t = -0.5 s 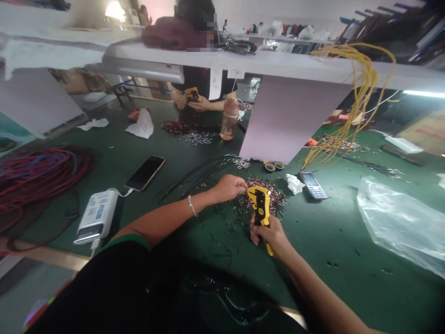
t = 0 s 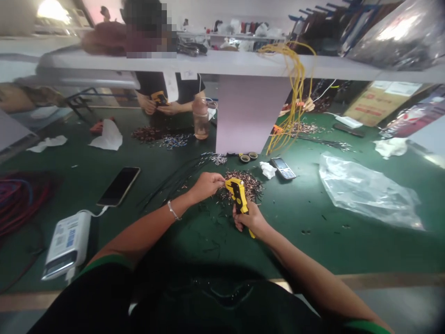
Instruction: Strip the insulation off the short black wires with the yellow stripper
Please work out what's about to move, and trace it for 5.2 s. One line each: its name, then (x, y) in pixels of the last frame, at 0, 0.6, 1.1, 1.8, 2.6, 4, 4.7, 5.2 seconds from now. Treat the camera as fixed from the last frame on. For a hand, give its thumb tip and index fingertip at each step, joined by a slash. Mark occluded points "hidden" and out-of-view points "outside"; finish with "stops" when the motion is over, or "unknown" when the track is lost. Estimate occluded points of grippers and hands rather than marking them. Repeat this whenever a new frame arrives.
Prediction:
right hand: (236, 218)/(236, 211) (236, 217)/(235, 211) (237, 217)/(236, 210) (237, 217)/(237, 211) (239, 221)/(238, 215) (242, 221)/(239, 212) (244, 231)/(238, 218) (246, 234)/(239, 219)

